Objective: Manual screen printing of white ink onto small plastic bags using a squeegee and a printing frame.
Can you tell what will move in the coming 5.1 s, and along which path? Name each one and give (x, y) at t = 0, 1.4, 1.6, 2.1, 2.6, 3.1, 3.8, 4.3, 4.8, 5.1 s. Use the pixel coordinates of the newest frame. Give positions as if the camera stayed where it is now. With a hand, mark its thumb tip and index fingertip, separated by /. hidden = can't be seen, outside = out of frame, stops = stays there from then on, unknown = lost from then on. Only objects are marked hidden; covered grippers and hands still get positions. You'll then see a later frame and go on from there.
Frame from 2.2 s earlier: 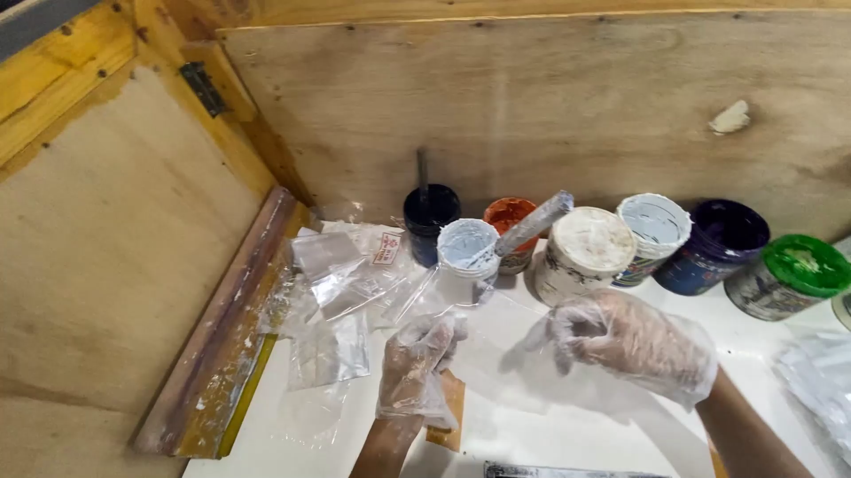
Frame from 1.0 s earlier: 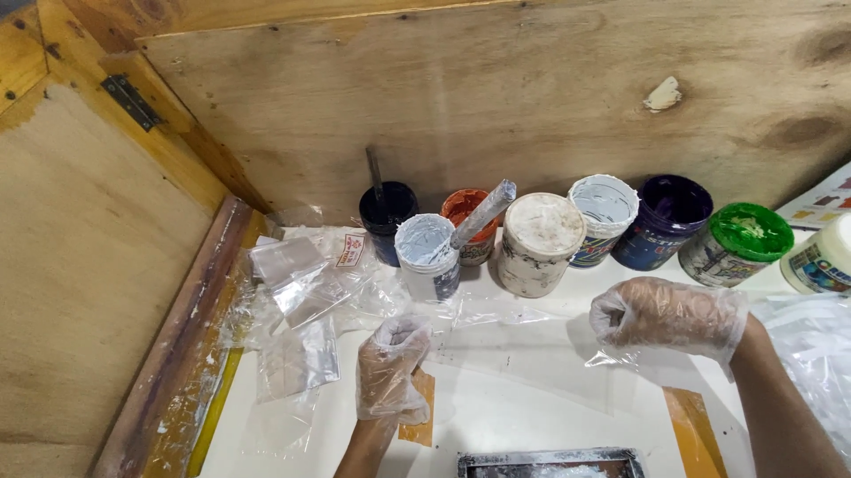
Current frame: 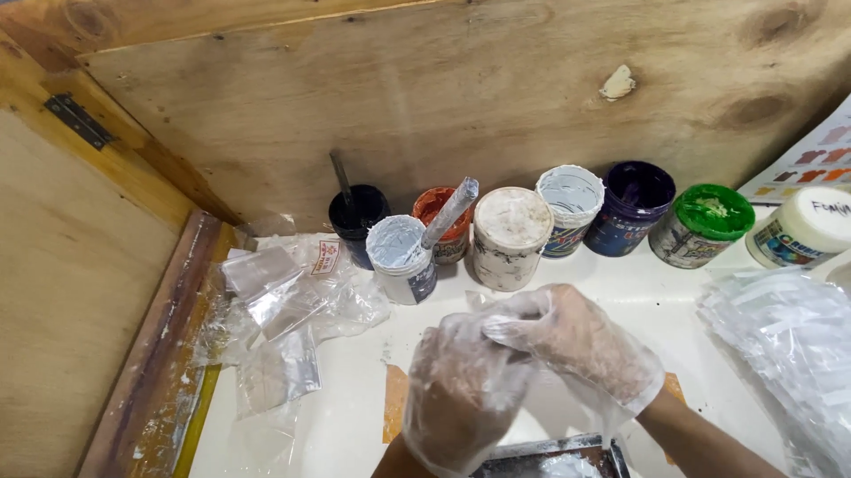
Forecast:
strip of clear plastic bags: (512, 339) (519, 345) (523, 345) (531, 364) (536, 377) (538, 373) (537, 387) stops
ink-covered screen printing frame: (552, 462) (552, 462) (552, 462) (552, 462) (552, 462) (552, 462) (552, 462) outside (526, 440) (533, 391)
small squeegee: hidden hidden hidden hidden outside outside outside outside (462, 363) (509, 294)
left hand: (528, 352)/(499, 324) (474, 348)/(476, 340) (462, 348)/(462, 336) (444, 365)/(444, 346) (436, 363)/(435, 346) (431, 377)/(430, 357) (435, 360)/(426, 332) (409, 304)/(387, 329) (398, 314)/(388, 284) (438, 306)/(410, 277)
right hand: (487, 332)/(473, 324) (585, 305)/(578, 297) (570, 293)/(583, 297) (600, 326)/(620, 333) (607, 347)/(616, 338) (613, 346)/(612, 335) (626, 306)/(620, 302) (504, 452)/(536, 445) (543, 379)/(560, 388) (564, 338)/(580, 342)

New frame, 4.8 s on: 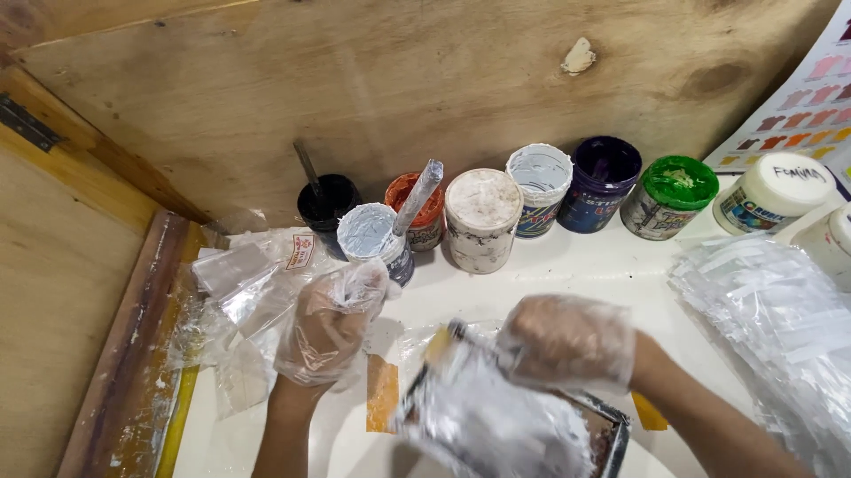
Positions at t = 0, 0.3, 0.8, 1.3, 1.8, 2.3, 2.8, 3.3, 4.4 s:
ink-covered screen printing frame: (505, 418) (510, 371) (515, 361) (525, 376) (420, 398) (330, 406) (378, 382) (345, 386) (345, 387)
small squeegee: (440, 348) (483, 276) (501, 262) (520, 274) (534, 264) (431, 338) (471, 310) (468, 328) (473, 377)
left hand: (372, 304)/(361, 274) (410, 292)/(382, 265) (465, 332)/(447, 334) (471, 369)/(482, 335) (275, 403)/(341, 339) (258, 376)/(281, 371) (337, 352)/(338, 330) (323, 347)/(303, 353) (318, 344)/(294, 349)
right hand: (521, 358)/(537, 365) (539, 316)/(555, 319) (553, 305)/(560, 307) (532, 265)/(518, 256) (540, 256)/(536, 280) (438, 326)/(430, 333) (477, 282)/(477, 316) (471, 311)/(452, 333) (472, 344)/(462, 363)

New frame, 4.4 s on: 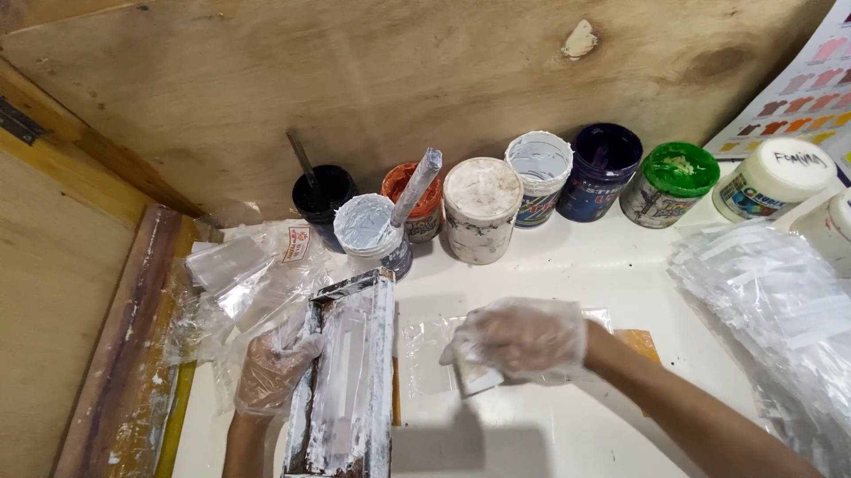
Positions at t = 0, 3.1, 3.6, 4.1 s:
ink-covered screen printing frame: (346, 382) (414, 380) stops
small squeegee: (475, 370) (428, 320) (406, 324) (398, 340)
left hand: (318, 339)/(294, 345) (348, 342)/(340, 317) (373, 328)/(342, 340) (372, 341)/(360, 337)
right hand: (474, 338)/(463, 356) (436, 309)/(427, 308) (410, 330)/(408, 324) (411, 319)/(413, 320)

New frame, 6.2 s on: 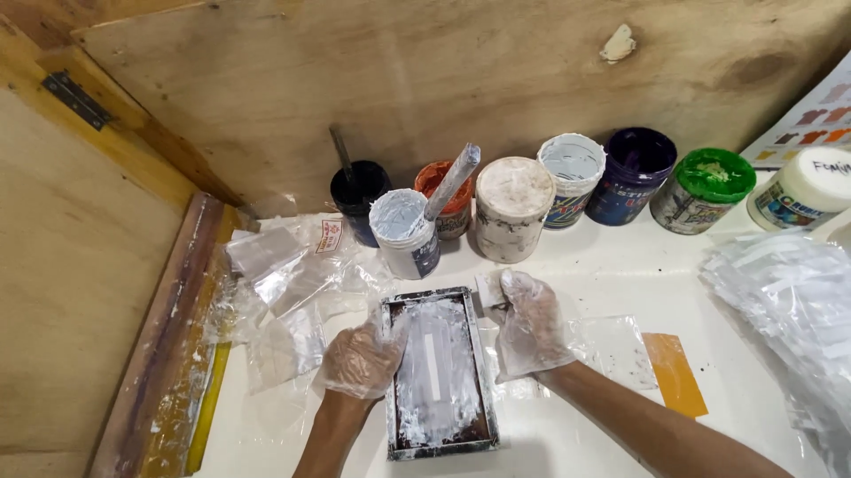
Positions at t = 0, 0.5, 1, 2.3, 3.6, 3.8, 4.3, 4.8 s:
ink-covered screen printing frame: (437, 372) (376, 371) (338, 374) (476, 369) stops
small squeegee: (492, 288) (492, 285) (523, 257) (493, 289) (463, 343) (471, 382) (499, 354) (491, 410)
left hand: (392, 319)/(373, 335) (316, 342)/(333, 339) (308, 329)/(304, 307) (404, 338)/(415, 341) (428, 337)/(411, 345) (426, 332)/(409, 342) (422, 318)/(405, 329) (415, 311)/(401, 325)
right hand: (506, 279)/(499, 274) (501, 280)/(501, 277) (541, 244)/(521, 244) (496, 274)/(493, 289) (491, 328)/(487, 320) (506, 359)/(468, 366) (484, 353)/(506, 369) (481, 401)/(491, 397)

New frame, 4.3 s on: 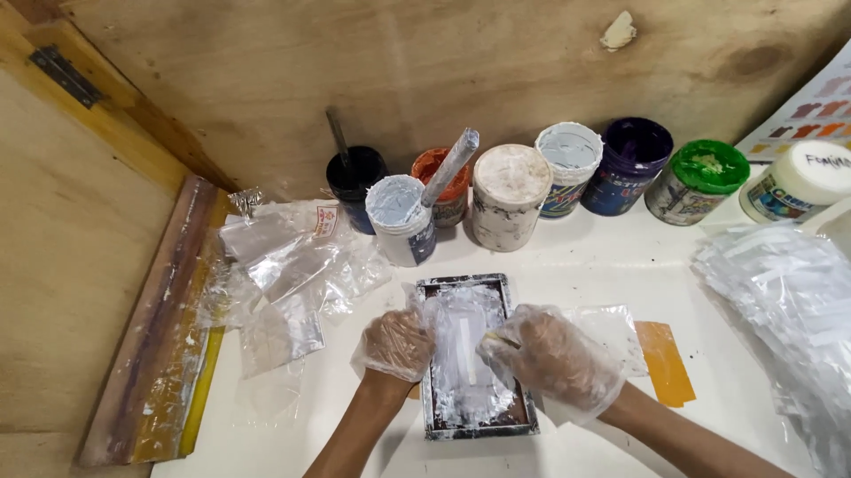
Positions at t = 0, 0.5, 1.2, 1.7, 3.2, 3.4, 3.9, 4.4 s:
ink-covered screen printing frame: (473, 357) (472, 358) (473, 359) (471, 360) (344, 339) (352, 339) (356, 342) (458, 379)
small squeegee: (499, 344) (490, 400) (452, 334) (477, 373) (514, 302) (468, 365) (460, 371) (567, 268)
left hand: (420, 309)/(404, 320) (414, 302)/(399, 316) (405, 293)/(394, 310) (400, 289)/(393, 308) (307, 303)/(285, 327) (312, 301)/(297, 302) (315, 305)/(287, 280) (413, 326)/(396, 344)
right hand: (484, 343)/(505, 359) (480, 391)/(490, 386) (492, 328)/(484, 310) (491, 371)/(477, 383) (537, 279)/(533, 305) (482, 340)/(450, 347) (467, 346)/(442, 348) (582, 248)/(570, 278)

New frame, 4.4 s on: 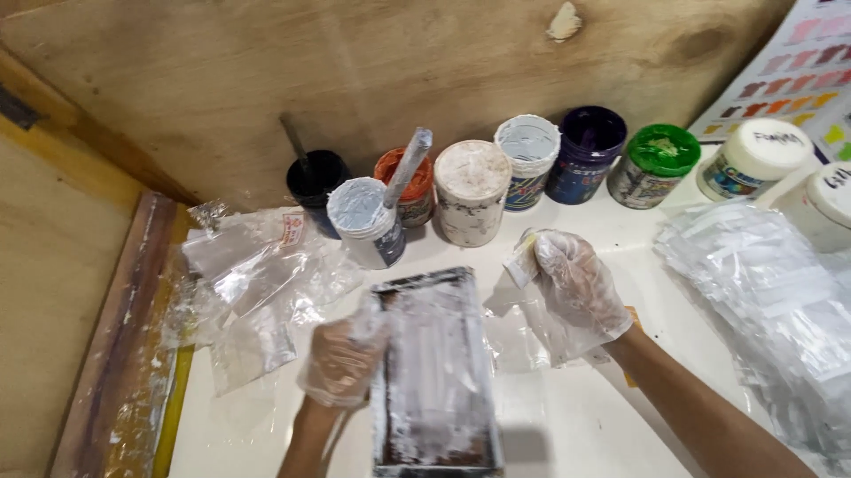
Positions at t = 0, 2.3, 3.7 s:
ink-covered screen printing frame: (432, 378) (504, 351) (499, 357)
small squeegee: (523, 263) (475, 316) (519, 400)
left hand: (384, 329)/(368, 348) (409, 311)/(428, 308) (405, 311)/(425, 315)
right hand: (534, 242)/(526, 272) (498, 335)/(487, 328) (528, 373)/(526, 396)

